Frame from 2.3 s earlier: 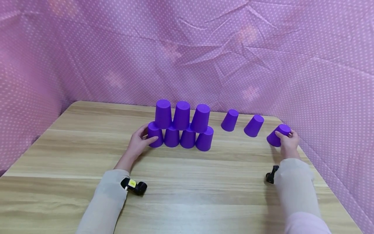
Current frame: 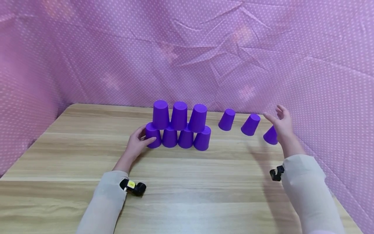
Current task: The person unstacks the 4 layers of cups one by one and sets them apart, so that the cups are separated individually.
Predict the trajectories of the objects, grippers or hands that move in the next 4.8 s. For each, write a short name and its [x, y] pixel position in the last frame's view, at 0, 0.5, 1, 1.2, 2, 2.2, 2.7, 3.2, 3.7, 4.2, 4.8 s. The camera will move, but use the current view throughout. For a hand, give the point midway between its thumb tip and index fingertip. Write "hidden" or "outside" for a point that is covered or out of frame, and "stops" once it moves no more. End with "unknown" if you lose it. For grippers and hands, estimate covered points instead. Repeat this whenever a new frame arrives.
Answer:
purple plastic cup: [198, 118] [198, 118] [198, 118] [198, 118] [198, 118] [198, 118] [201, 118] [217, 115] [237, 120] [254, 130] [277, 141]
right hand: [268, 109] [250, 107] [229, 112] [221, 114] [199, 112] [198, 112] [201, 112] [218, 110] [236, 114] [254, 125] [277, 134]

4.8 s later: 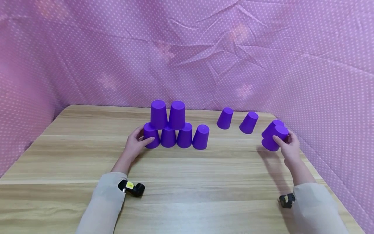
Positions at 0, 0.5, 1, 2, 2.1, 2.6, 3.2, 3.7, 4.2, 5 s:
purple plastic cup: [275, 138] [290, 142] [297, 145] [299, 148] stops
right hand: [275, 132] [292, 136] [299, 139] unknown

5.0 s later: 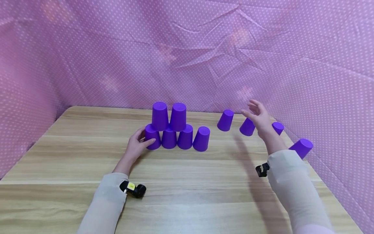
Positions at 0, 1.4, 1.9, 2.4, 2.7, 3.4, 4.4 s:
purple plastic cup: [178, 117] [178, 117] [178, 117] [178, 116] [178, 116] [188, 113] [226, 117]
right hand: [243, 105] [193, 112] [181, 113] [178, 112] [177, 113] [189, 110] [228, 114]

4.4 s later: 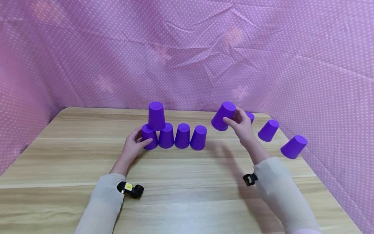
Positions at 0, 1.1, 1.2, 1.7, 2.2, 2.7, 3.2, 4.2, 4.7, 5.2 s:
purple plastic cup: [223, 116] [271, 139] [272, 140] [276, 142] [276, 146] stops
right hand: [225, 113] [272, 137] [274, 138] [276, 139] [279, 141] [278, 142] [277, 142] [278, 133] [278, 121] [265, 110]

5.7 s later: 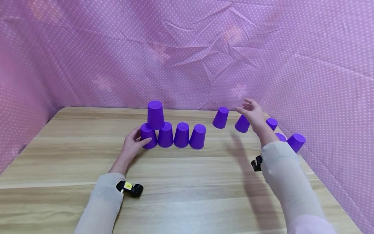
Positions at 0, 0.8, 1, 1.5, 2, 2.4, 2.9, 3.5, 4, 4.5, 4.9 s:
purple plastic cup: [155, 115] [155, 115] [155, 115] [155, 115] [155, 115] [155, 115] [155, 115] [157, 115] [163, 109] [175, 104] [191, 102]
right hand: [238, 103] [208, 103] [200, 103] [181, 105] [162, 107] [155, 109] [153, 108] [155, 108] [160, 103] [174, 98] [190, 97]

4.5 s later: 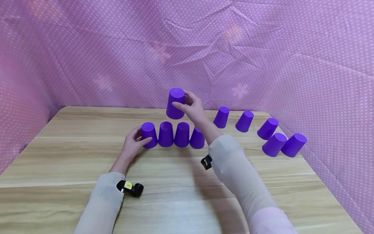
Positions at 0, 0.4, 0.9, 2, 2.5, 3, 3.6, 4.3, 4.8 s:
purple plastic cup: [175, 103] [191, 102] [209, 103] [238, 122] [245, 130] [248, 134] stops
right hand: [174, 98] [190, 96] [208, 98] [238, 116] [243, 124] [246, 128] [248, 130] [249, 130] [251, 125]

